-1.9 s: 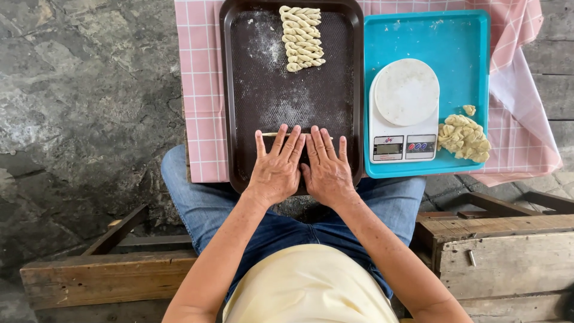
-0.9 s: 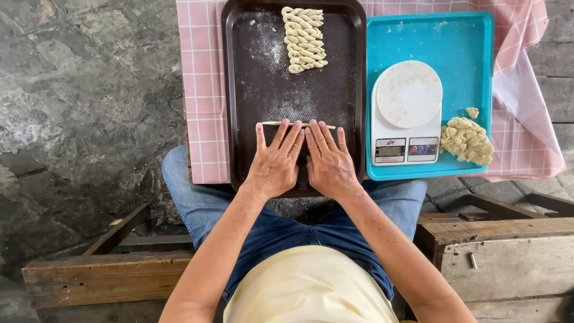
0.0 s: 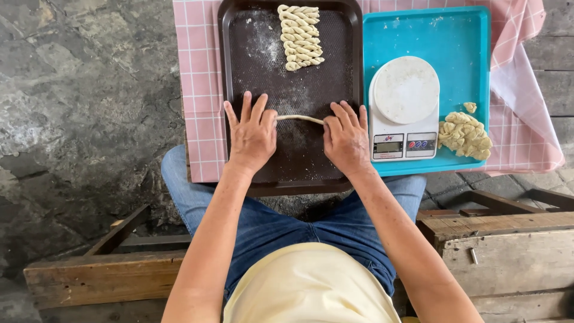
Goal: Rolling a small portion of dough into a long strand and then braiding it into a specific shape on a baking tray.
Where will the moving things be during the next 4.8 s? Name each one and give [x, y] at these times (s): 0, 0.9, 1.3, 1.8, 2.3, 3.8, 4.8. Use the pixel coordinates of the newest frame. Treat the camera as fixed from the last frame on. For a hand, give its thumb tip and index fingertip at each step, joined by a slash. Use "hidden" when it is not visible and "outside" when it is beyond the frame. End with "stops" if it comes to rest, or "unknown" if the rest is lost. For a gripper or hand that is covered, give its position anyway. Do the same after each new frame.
thin dough strand: [300, 117] [296, 140] [295, 132] [297, 129] [297, 118] [295, 97] [299, 138]
left hand: [274, 123]/[274, 116] [297, 176]/[310, 149] [300, 165]/[311, 131] [305, 169]/[316, 139] [310, 156]/[316, 121] [308, 129]/[315, 96] [284, 180]/[289, 151]
right hand: [324, 126]/[326, 120] [313, 179]/[310, 161] [312, 164]/[313, 134] [328, 166]/[323, 142] [316, 156]/[320, 123] [314, 126]/[319, 95] [306, 167]/[299, 149]

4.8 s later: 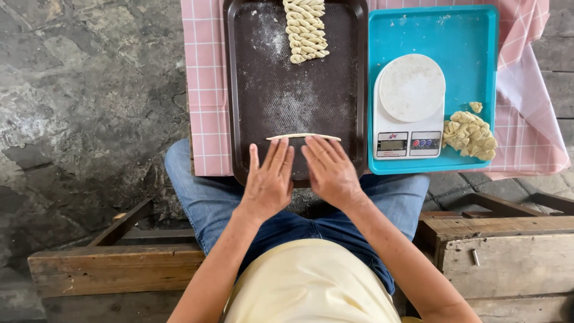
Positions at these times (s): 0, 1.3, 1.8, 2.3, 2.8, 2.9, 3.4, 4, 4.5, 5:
thin dough strand: [303, 135] [303, 128] [303, 124] [302, 120] [301, 113] [300, 111] [302, 109] [303, 101] [303, 96] [300, 125]
left hand: [287, 176]/[293, 147] [283, 170]/[289, 138] [281, 163]/[284, 129] [279, 152]/[281, 117] [276, 134]/[274, 101] [275, 140]/[275, 108] [277, 150]/[279, 115] [278, 132]/[277, 97] [276, 117]/[275, 83] [273, 150]/[270, 119]
right hand: [309, 163]/[303, 145] [291, 164]/[284, 137] [289, 159]/[283, 128] [286, 147]/[286, 116] [286, 132]/[289, 102] [289, 138]/[288, 109] [289, 144]/[283, 113] [284, 128]/[285, 97] [281, 116]/[285, 85] [282, 154]/[286, 122]

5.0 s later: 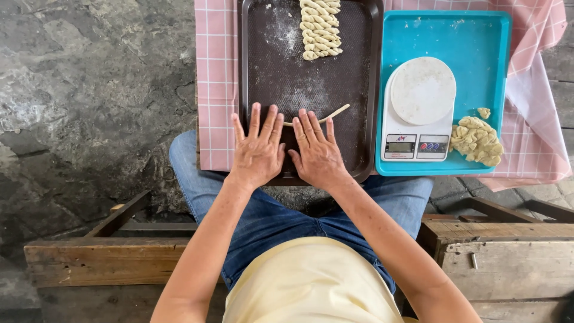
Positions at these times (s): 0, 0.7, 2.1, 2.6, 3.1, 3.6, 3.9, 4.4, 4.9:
thin dough strand: [310, 124] [316, 134] [319, 120] [319, 111] [313, 127] [311, 126] [311, 119] [316, 117] [313, 112]
left hand: [282, 147]/[280, 116] [301, 164]/[308, 134] [309, 143]/[315, 111] [314, 139]/[321, 106] [294, 127]/[292, 121] [305, 160]/[320, 134] [308, 153]/[320, 120] [307, 140]/[316, 106] [317, 148]/[333, 118]
right hand: [291, 152]/[296, 120] [321, 153]/[325, 134] [322, 139]/[330, 111] [320, 136]/[326, 106] [330, 132]/[335, 125] [323, 160]/[319, 143] [318, 156]/[319, 124] [326, 133]/[334, 105] [333, 146]/[336, 115]

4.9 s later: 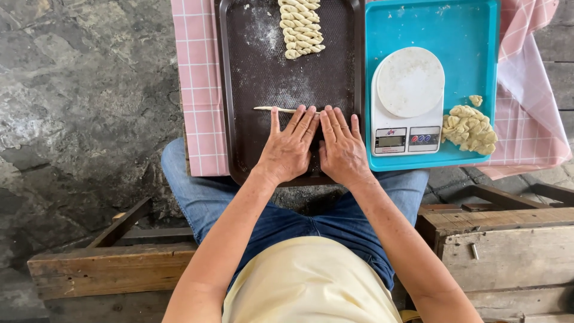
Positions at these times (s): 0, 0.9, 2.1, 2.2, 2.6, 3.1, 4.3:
thin dough strand: [298, 111] [299, 104] [300, 92] [300, 90] [300, 83] [296, 97] [294, 121]
left hand: [304, 148]/[318, 116] [311, 144]/[326, 111] [313, 128]/[323, 94] [314, 125]/[324, 91] [315, 111]/[323, 78] [288, 133]/[288, 103] [288, 160]/[291, 127]
right hand: [322, 145]/[322, 113] [327, 145]/[325, 109] [329, 124]/[334, 93] [328, 121]/[335, 89] [327, 104]/[340, 73] [312, 133]/[321, 103] [293, 154]/[295, 124]

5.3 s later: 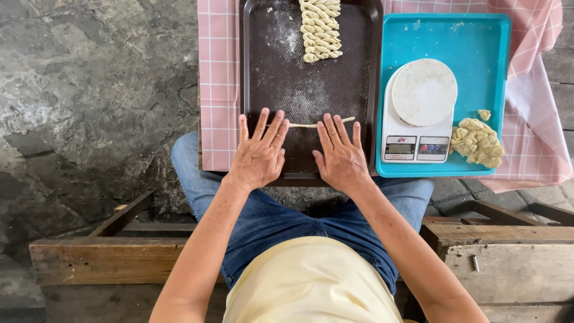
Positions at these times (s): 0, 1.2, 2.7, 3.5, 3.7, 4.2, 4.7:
thin dough strand: [310, 126] [310, 119] [310, 113] [310, 116] [309, 125] [310, 130] [310, 124]
left hand: [281, 151]/[287, 121] [279, 153]/[282, 119] [286, 144]/[288, 111] [282, 143]/[283, 112] [276, 158]/[277, 128] [285, 170]/[289, 141] [283, 161]/[286, 130]
right hand: [313, 151]/[319, 122] [297, 150]/[292, 119] [294, 139]/[294, 110] [289, 139]/[294, 110] [292, 157]/[294, 129] [294, 172]/[286, 145] [292, 164]/[287, 133]

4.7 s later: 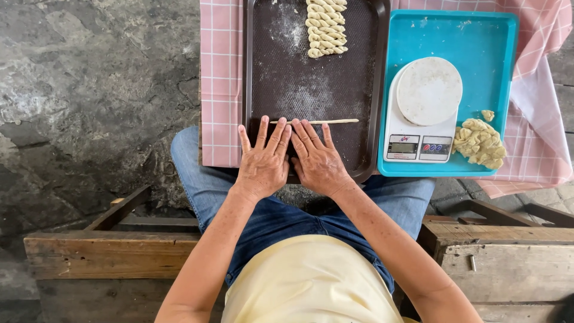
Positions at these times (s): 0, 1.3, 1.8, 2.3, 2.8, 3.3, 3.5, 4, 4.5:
thin dough strand: [313, 122] [314, 104] [317, 109] [317, 97] [318, 134] [318, 126] [319, 121] [320, 120] [319, 113]
left hand: [285, 159]/[289, 127] [283, 120]/[282, 86] [304, 142]/[305, 108] [303, 120]/[303, 88] [303, 159]/[301, 126] [305, 156]/[298, 124] [303, 144]/[296, 113] [308, 159]/[304, 126] [304, 140]/[301, 109]
right hand: [294, 162]/[290, 130] [292, 125]/[295, 91] [322, 134]/[329, 108] [317, 118]/[332, 88] [318, 158]/[334, 127] [320, 155]/[336, 124] [322, 147]/[338, 115] [313, 152]/[327, 120] [312, 139]/[328, 108]

